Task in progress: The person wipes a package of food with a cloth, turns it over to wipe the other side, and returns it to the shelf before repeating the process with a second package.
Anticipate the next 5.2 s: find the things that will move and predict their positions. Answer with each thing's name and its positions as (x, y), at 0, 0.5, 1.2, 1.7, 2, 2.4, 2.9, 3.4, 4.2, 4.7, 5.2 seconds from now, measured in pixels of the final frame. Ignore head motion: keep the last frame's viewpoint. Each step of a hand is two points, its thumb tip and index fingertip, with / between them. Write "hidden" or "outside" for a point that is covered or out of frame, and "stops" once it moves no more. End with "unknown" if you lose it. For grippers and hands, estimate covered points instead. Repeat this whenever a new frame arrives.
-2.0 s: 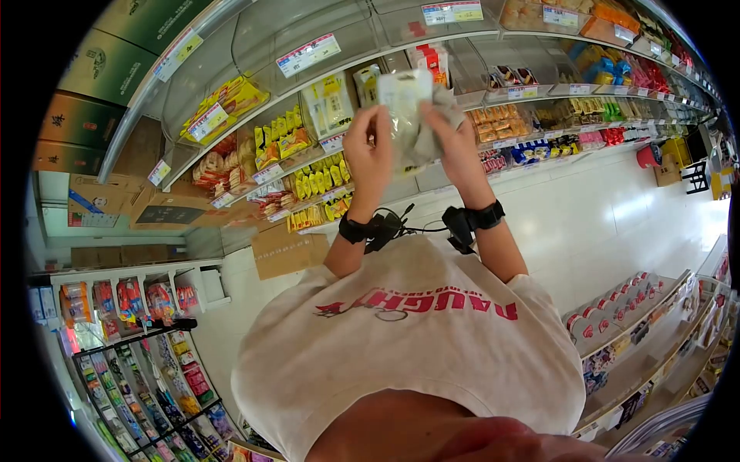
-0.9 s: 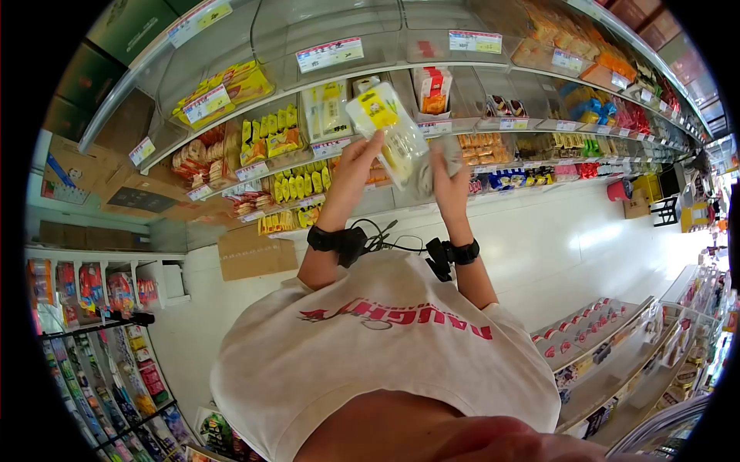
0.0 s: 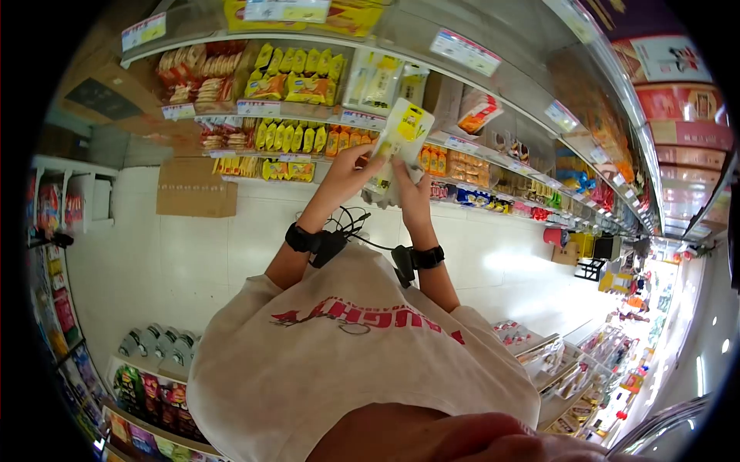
grey cloth: (387, 188) (395, 164) (394, 90) (380, 98) (394, 97) (414, 96) (411, 96) (420, 98) (430, 108) (412, 90) (397, 101)
clear food packet with yellow label: (397, 144) (372, 158) (372, 78) (376, 82) stops
clear food packet with yellow label: (412, 84) (412, 84) (412, 84) (412, 84) (412, 84) (412, 84) (412, 84) (414, 91) (414, 86) (408, 99) (365, 114)
left hand: (386, 159)/(387, 155) (343, 164)/(345, 160) (368, 82)/(368, 81) (380, 90)/(378, 79) (433, 123)/(435, 116) (453, 204)/(453, 189) (421, 207)/(417, 191) (422, 96)/(419, 89) (426, 75)/(423, 77) (387, 79)/(396, 74) (361, 94)/(371, 94)
right hand: (396, 164)/(393, 158) (395, 138)/(396, 129) (378, 129)/(383, 102) (371, 118)/(369, 97) (383, 112)/(384, 100) (415, 91)/(422, 86) (408, 100)/(413, 92) (413, 99)/(420, 91) (443, 111)/(445, 100) (395, 120)/(401, 101) (389, 125)/(396, 109)

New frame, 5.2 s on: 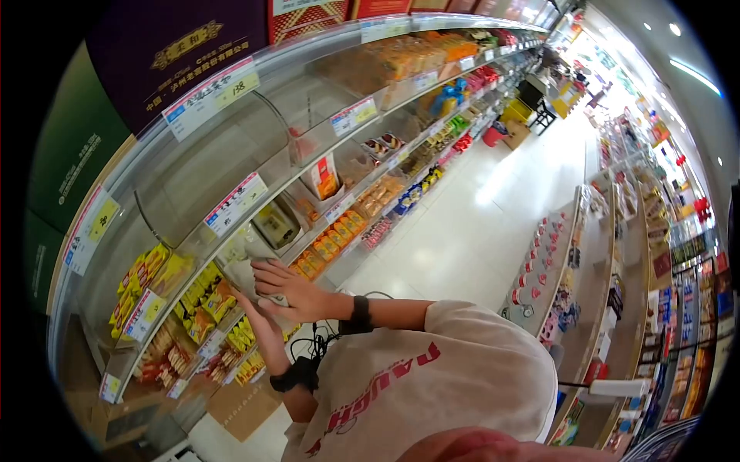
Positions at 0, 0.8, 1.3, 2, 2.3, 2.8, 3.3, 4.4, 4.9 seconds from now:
grey cloth: (251, 281) (318, 277) (370, 260) (412, 210) (413, 227) (402, 240) (372, 256) (388, 212) (388, 213)
clear food packet with yellow label: (257, 289) (295, 302) (335, 251) (383, 206) (363, 229) (369, 239) (337, 255) (356, 237) (336, 238)
left hand: (234, 297)/(243, 277) (291, 299)/(293, 295) (328, 260)/(327, 265) (389, 232)/(370, 218) (369, 242)/(362, 227) (383, 238)/(375, 237) (329, 248)/(339, 268) (353, 256)/(355, 267) (338, 258)/(341, 258)
right hand: (264, 302)/(258, 282) (301, 260)/(289, 260) (367, 243)/(352, 242) (405, 235)/(401, 220) (418, 264)/(412, 240) (408, 243)/(389, 229) (380, 265)/(364, 256) (381, 231)/(370, 226) (380, 224)/(372, 225)

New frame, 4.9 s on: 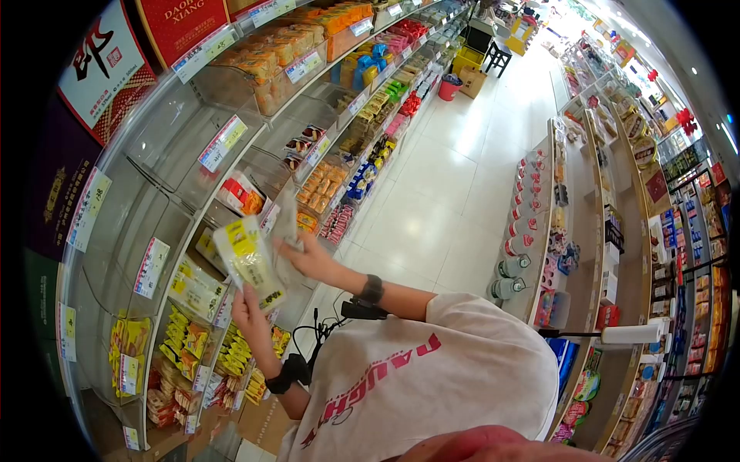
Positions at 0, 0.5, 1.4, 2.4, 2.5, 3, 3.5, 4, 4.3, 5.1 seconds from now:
grey cloth: (287, 225) (252, 280) (283, 237) (251, 304) (246, 305) (197, 281) (203, 267) (206, 261) (205, 260) (214, 258)
clear food packet with yellow label: (250, 263) (239, 270) (275, 288) (235, 291) (230, 288) (196, 287) stops
clear food packet with yellow label: (209, 247) (209, 247) (209, 247) (209, 247) (209, 247) hidden hidden hidden (213, 252) (208, 263)
left hand: (247, 286)/(257, 282) (221, 302)/(236, 284) (267, 299)/(271, 290) (223, 317)/(228, 309) (227, 320)/(224, 311) (204, 333)/(189, 326) (206, 306)/(201, 297) (206, 288)/(195, 272) (208, 286)/(201, 270) (197, 270)/(199, 268)
right hand: (278, 240)/(278, 241) (265, 317)/(240, 292) (272, 241)/(267, 238) (248, 318)/(250, 314) (242, 318)/(246, 313) (205, 299)/(200, 283) (210, 280)/(208, 271) (213, 264)/(214, 254) (213, 264)/(215, 256) (214, 247)/(211, 244)

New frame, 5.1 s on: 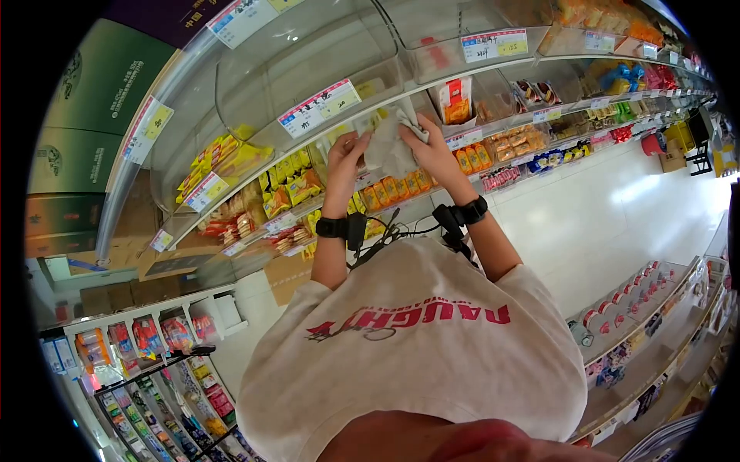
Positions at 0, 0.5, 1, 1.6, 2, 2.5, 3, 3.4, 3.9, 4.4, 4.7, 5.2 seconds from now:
grey cloth: (393, 139) (401, 150) (356, 178) (348, 216) (364, 191) (476, 181) (479, 192) (499, 174) (511, 172) (495, 192) (460, 202) (471, 199)
clear food packet with yellow label: (375, 133) (363, 161) (356, 190) (347, 179) (347, 179) (438, 167) (417, 168) (435, 164) (461, 183) (458, 156) (430, 156) (416, 162)
left hand: (364, 136)/(365, 134) (354, 159)/(357, 151) (347, 207)/(352, 186) (331, 216)/(327, 214) (358, 203)/(373, 193) (451, 199)/(450, 193) (436, 182)/(436, 177) (455, 201)/(452, 190) (466, 219)/(460, 214) (460, 200)/(452, 182) (434, 187)/(446, 191) (429, 197)/(429, 181)
right hand: (403, 129)/(398, 122) (416, 140)/(412, 131) (349, 198)/(347, 176) (338, 223)/(342, 212) (376, 230)/(364, 203) (456, 208)/(454, 198) (467, 216)/(463, 205) (500, 170)/(490, 167) (510, 160)/(505, 153) (468, 202)/(472, 182) (448, 224)/(449, 198) (444, 217)/(445, 199)

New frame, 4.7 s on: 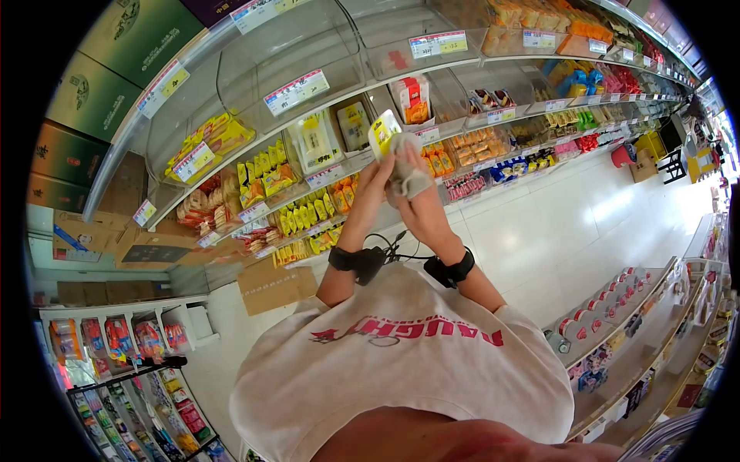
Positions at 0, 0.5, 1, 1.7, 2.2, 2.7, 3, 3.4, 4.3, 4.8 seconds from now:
grey cloth: (408, 167) (420, 169) (423, 167) (460, 163) (450, 159) (368, 187) (354, 201) (333, 203) (313, 156) (320, 172)
clear food packet with yellow label: (387, 141) (373, 145) (384, 143) (418, 154) (394, 172) (350, 204) (311, 211) (311, 185) (314, 143) (319, 142)
left hand: (386, 156)/(398, 165) (380, 162)/(381, 152) (386, 160)/(389, 156) (411, 186)/(413, 180) (381, 204)/(375, 167) (342, 221)/(350, 189) (304, 220)/(302, 198) (300, 198)/(292, 178) (299, 154)/(304, 132) (320, 137)/(312, 125)
right hand: (399, 188)/(398, 164) (396, 185)/(397, 172) (397, 182)/(400, 163) (424, 163)/(426, 154) (449, 144)/(447, 138) (358, 169)/(362, 170) (347, 175)/(341, 184) (317, 212)/(322, 201) (317, 176)/(315, 159) (323, 182)/(315, 175)

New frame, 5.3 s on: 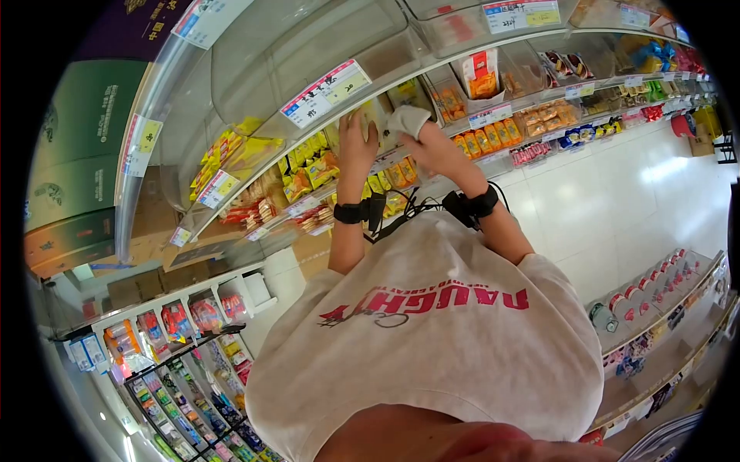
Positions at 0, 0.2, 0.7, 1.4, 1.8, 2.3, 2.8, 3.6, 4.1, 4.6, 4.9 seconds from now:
grey cloth: (407, 122) (422, 111) (414, 88) (414, 97) (411, 129) (378, 170) (384, 175) (360, 230) (432, 204) (493, 180) (516, 156)
clear food packet with yellow label: (408, 96) (406, 94) (398, 90) (386, 83) (370, 127) (343, 168) (334, 206) (336, 201) (382, 168) (454, 118) (478, 156)
left hand: (373, 123)/(363, 107) (397, 105)/(398, 100) (393, 84)/(410, 87) (392, 82)/(402, 79) (364, 114)/(373, 116) (332, 157)/(343, 158) (324, 202)/(330, 193) (329, 199)/(340, 195) (395, 177)/(406, 170) (448, 164)/(469, 152) (470, 178)/(477, 195)
right hand: (402, 135)/(394, 121) (414, 107)/(408, 97) (402, 91)/(403, 86) (402, 98)/(399, 89) (423, 109)/(418, 98) (374, 166)/(362, 163) (370, 180)/(373, 167) (357, 242)/(358, 217) (423, 224)/(425, 195) (474, 209)/(513, 165) (498, 166)/(496, 148)

